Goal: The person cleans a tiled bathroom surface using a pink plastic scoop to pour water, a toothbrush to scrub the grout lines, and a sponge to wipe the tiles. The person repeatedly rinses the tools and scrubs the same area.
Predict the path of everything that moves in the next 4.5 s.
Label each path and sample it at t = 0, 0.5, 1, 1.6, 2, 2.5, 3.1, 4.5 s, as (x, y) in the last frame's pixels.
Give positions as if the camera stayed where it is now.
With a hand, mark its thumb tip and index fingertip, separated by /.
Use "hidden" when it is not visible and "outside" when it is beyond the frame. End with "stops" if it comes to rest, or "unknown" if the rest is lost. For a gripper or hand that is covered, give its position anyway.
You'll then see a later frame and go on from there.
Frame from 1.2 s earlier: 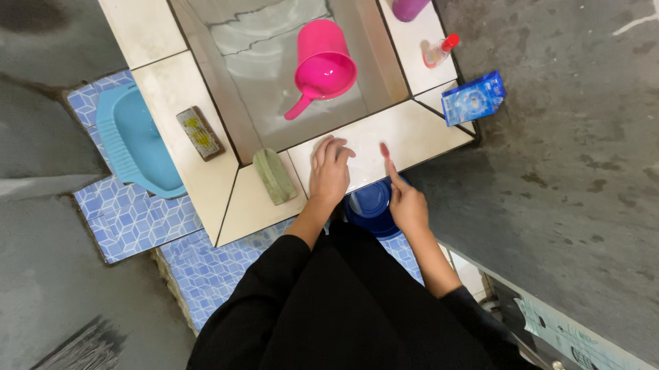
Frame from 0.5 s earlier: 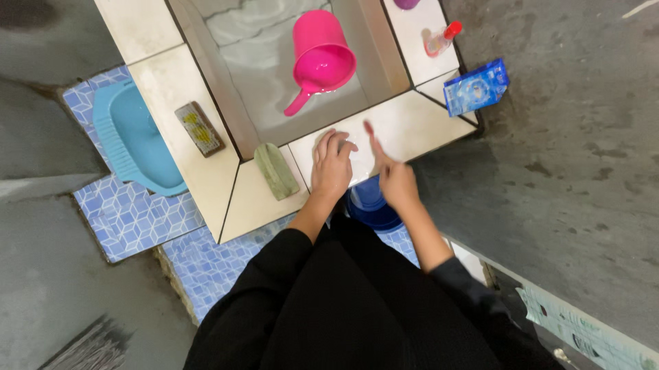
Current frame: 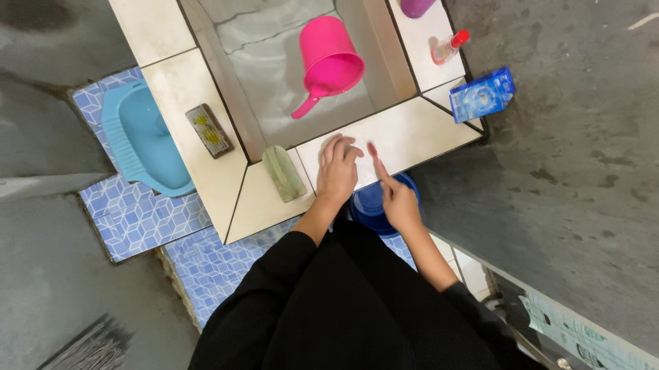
red toothbrush: (379, 165) (386, 160) (420, 162) (381, 187) (410, 174) (396, 168) (427, 106) (461, 139)
blue detergent pouch: (481, 97) (481, 97) (481, 97) (481, 97) (481, 97) (481, 97) (481, 97) (411, 127)
left hand: (351, 164)/(360, 157) (348, 163)/(358, 149) (347, 158)/(354, 141) (352, 163)/(360, 152) (375, 170)/(385, 161) (385, 157)/(394, 140) (392, 149)/(395, 128) (426, 142)/(407, 95)
right hand: (386, 178)/(380, 154) (394, 170)/(390, 163) (411, 185)/(407, 183) (399, 200)/(398, 181) (415, 189)/(411, 185) (413, 178)/(410, 169) (418, 136)/(414, 133) (456, 164)/(462, 145)

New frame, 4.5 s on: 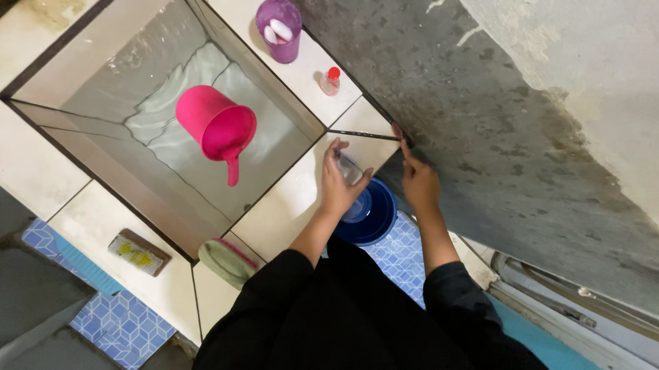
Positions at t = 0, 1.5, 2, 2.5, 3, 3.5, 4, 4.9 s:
red toothbrush: (405, 148) (365, 145) (392, 139) (408, 164) (403, 181) (415, 165) (372, 170) (293, 106)
blue detergent pouch: (348, 169) (351, 161) (350, 160) (354, 163) (368, 168) (355, 158) (336, 174) (240, 133)
left hand: (371, 170)/(334, 138) (373, 162)/(336, 137) (371, 162)/(334, 138) (374, 163)/(339, 137) (383, 175)/(357, 142) (377, 161)/(342, 134) (360, 181)/(327, 161) (278, 135)/(221, 124)
right hand: (409, 173)/(407, 153) (377, 153)/(374, 148) (391, 161)/(391, 158) (406, 181)/(408, 164) (405, 184)/(409, 164) (409, 180)/(408, 170) (369, 199)/(370, 173) (296, 151)/(283, 125)

